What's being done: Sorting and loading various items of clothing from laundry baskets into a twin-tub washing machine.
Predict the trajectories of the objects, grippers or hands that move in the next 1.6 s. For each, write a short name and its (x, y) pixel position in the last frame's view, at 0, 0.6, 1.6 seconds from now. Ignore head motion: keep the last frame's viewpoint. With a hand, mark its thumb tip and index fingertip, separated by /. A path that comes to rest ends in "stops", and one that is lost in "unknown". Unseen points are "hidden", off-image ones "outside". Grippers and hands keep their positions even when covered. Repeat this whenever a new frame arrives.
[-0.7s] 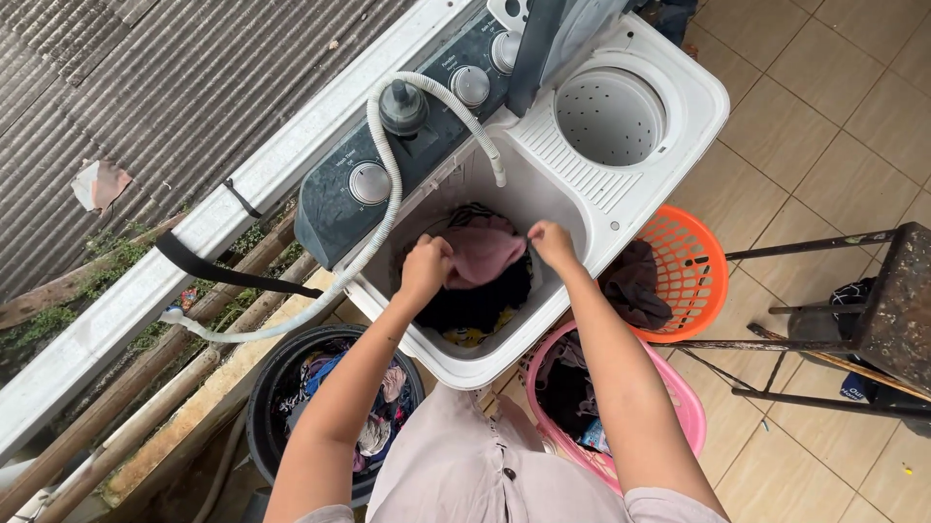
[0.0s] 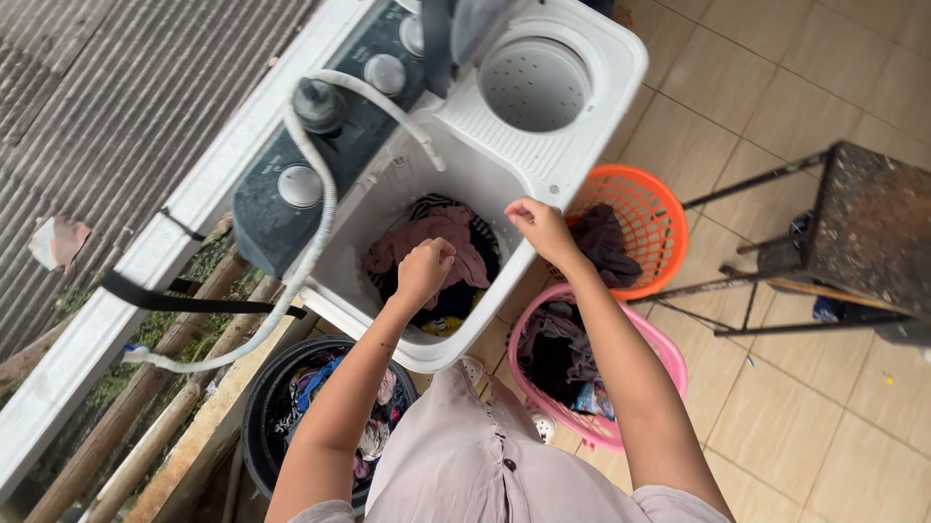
left hand: (450, 260)/(451, 256) (569, 302)/(576, 298) (583, 374)/(585, 378)
right hand: (513, 218)/(506, 212) (677, 314)/(672, 303) (669, 426)/(664, 421)

